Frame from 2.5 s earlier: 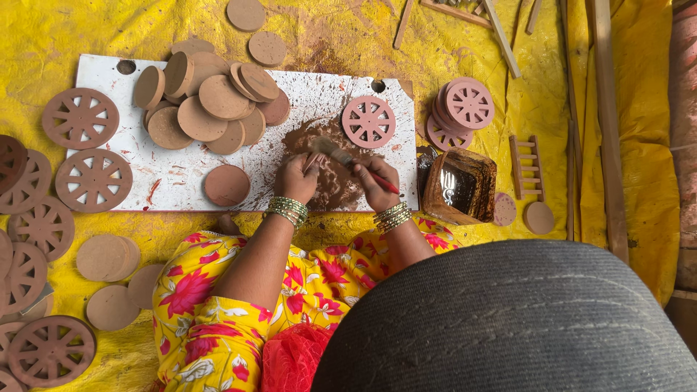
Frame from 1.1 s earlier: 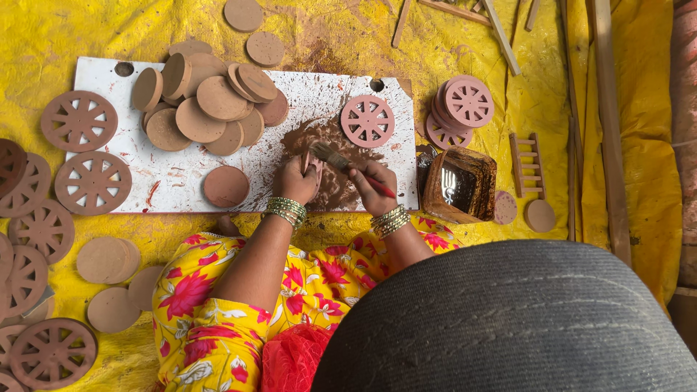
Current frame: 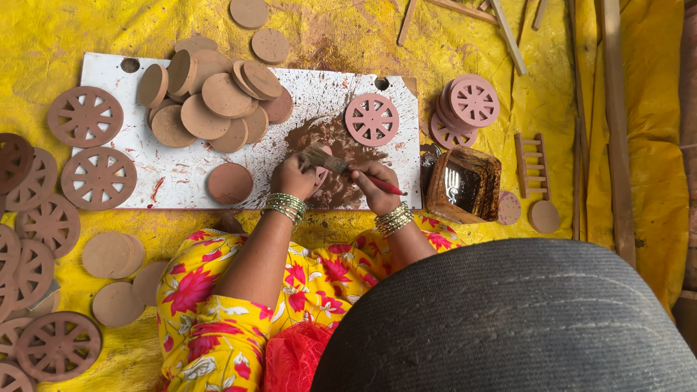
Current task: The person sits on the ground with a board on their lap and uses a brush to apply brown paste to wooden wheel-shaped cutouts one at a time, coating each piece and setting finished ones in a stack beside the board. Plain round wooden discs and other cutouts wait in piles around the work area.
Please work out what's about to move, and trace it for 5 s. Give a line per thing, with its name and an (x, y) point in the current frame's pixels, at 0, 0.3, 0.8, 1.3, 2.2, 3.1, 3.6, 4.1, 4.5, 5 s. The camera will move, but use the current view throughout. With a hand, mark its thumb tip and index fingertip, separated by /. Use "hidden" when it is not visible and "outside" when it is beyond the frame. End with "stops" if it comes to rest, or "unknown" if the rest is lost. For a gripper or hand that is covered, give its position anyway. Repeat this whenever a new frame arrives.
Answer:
red-handled paintbrush: (353, 173) (373, 155) (357, 157) (383, 148) (487, 177) (476, 176) (457, 175) stops
pink spoked wooden wheel: (317, 170) (320, 157) (315, 166) (320, 155) (310, 156) (300, 157) (302, 157) (304, 158) (308, 157) (312, 157)
left hand: (315, 166)/(310, 164) (319, 163)/(318, 151) (306, 147)/(308, 147) (305, 154)/(310, 146) (296, 146)/(299, 134) (289, 151)/(279, 138) (290, 149)/(283, 136) (293, 149)/(285, 134) (297, 152)/(289, 137) (300, 151)/(292, 135)
right hand: (356, 172)/(354, 171) (374, 154)/(370, 154) (362, 155)/(352, 152) (390, 143)/(381, 142) (509, 163)/(505, 161) (469, 162)/(471, 166) (444, 164)/(447, 163) (443, 168)/(446, 163) (446, 167)/(449, 164) (450, 167)/(453, 165)

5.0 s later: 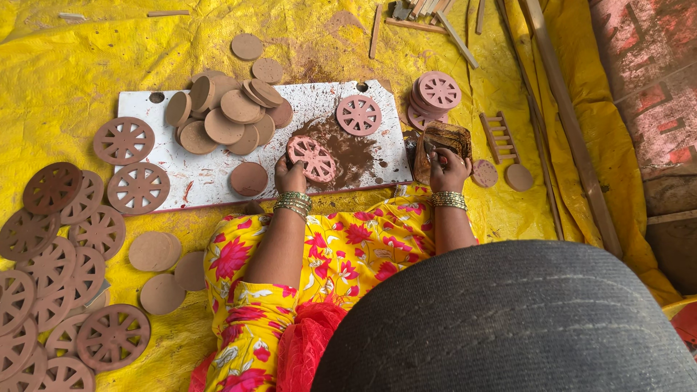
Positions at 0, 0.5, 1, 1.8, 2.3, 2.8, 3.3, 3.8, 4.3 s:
red-handled paintbrush: (440, 158) (442, 156) (441, 156) (443, 156) (445, 154) (463, 148) (493, 151) (433, 119) (390, 127)
left hand: (301, 154)/(292, 142) (301, 154)/(291, 141) (302, 155)/(291, 143) (304, 155)/(292, 143) (306, 156)/(296, 143) (308, 156)/(298, 143) (307, 152)/(298, 140) (309, 154)/(309, 145) (309, 170)/(308, 161)
right hand: (430, 149)/(433, 147) (433, 147)/(436, 145) (434, 148)/(436, 147) (435, 148)/(438, 146) (439, 146)/(441, 145) (481, 145)/(478, 142) (515, 169)/(506, 162) (463, 135)/(447, 139) (419, 136)/(404, 131)

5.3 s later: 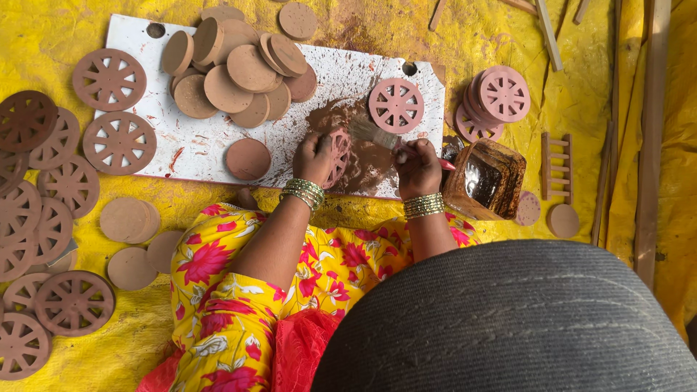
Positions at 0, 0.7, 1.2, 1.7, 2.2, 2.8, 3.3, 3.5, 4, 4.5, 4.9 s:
red-handled paintbrush: (401, 146) (375, 144) (375, 142) (376, 144) (377, 144) (373, 146) (376, 146) (374, 149) (374, 147) (375, 150) (371, 144)
left hand: (329, 140)/(329, 139) (321, 148)/(328, 140) (323, 143)/(324, 135) (320, 137)/(322, 139) (314, 130)/(320, 144) (312, 130)/(319, 147) (325, 147)/(324, 139) (323, 149)/(322, 145) (323, 154)/(317, 150) (321, 156)/(318, 151) (317, 151)/(321, 138)
right hand: (422, 141)/(415, 142) (396, 138)/(381, 139) (391, 134)/(379, 136) stops

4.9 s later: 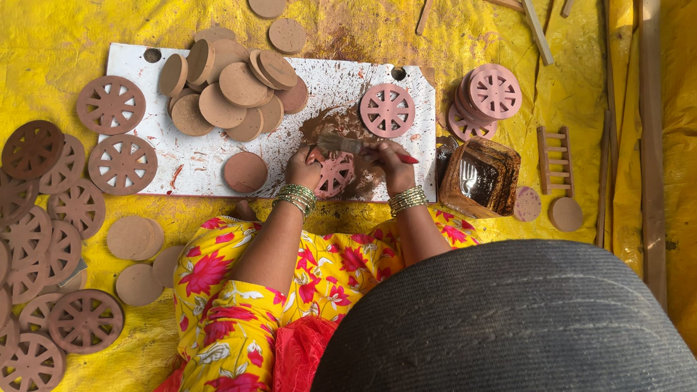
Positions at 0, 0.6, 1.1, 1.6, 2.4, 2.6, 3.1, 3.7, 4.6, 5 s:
pink spoked wooden wheel: (331, 170) (325, 162) (331, 169) (327, 168) (322, 166) stops

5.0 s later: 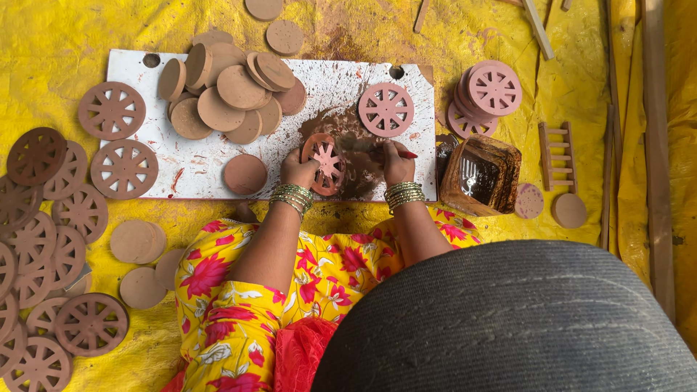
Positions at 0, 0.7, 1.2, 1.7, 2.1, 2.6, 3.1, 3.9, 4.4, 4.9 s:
red-handled paintbrush: (376, 147) (360, 152) (365, 150) (361, 155) (357, 155) (362, 166) (354, 169) (344, 170) (343, 166) (348, 163)
left hand: (318, 160)/(316, 152) (315, 157)/(310, 152) (315, 156)/(309, 141) (309, 151)/(306, 136) (298, 136)/(302, 135) (296, 135)/(300, 136) (292, 132)/(297, 135) (291, 132)/(298, 127) (293, 133)/(298, 130) (295, 134)/(304, 127)
right hand: (385, 135)/(373, 140) (373, 139)/(361, 143) (376, 137)/(366, 141) (363, 146)/(358, 152) (366, 147)/(357, 154) (369, 148)/(364, 154) (361, 159)/(355, 166) (354, 165)/(348, 169) (352, 164)/(344, 166) (355, 157)/(351, 163)

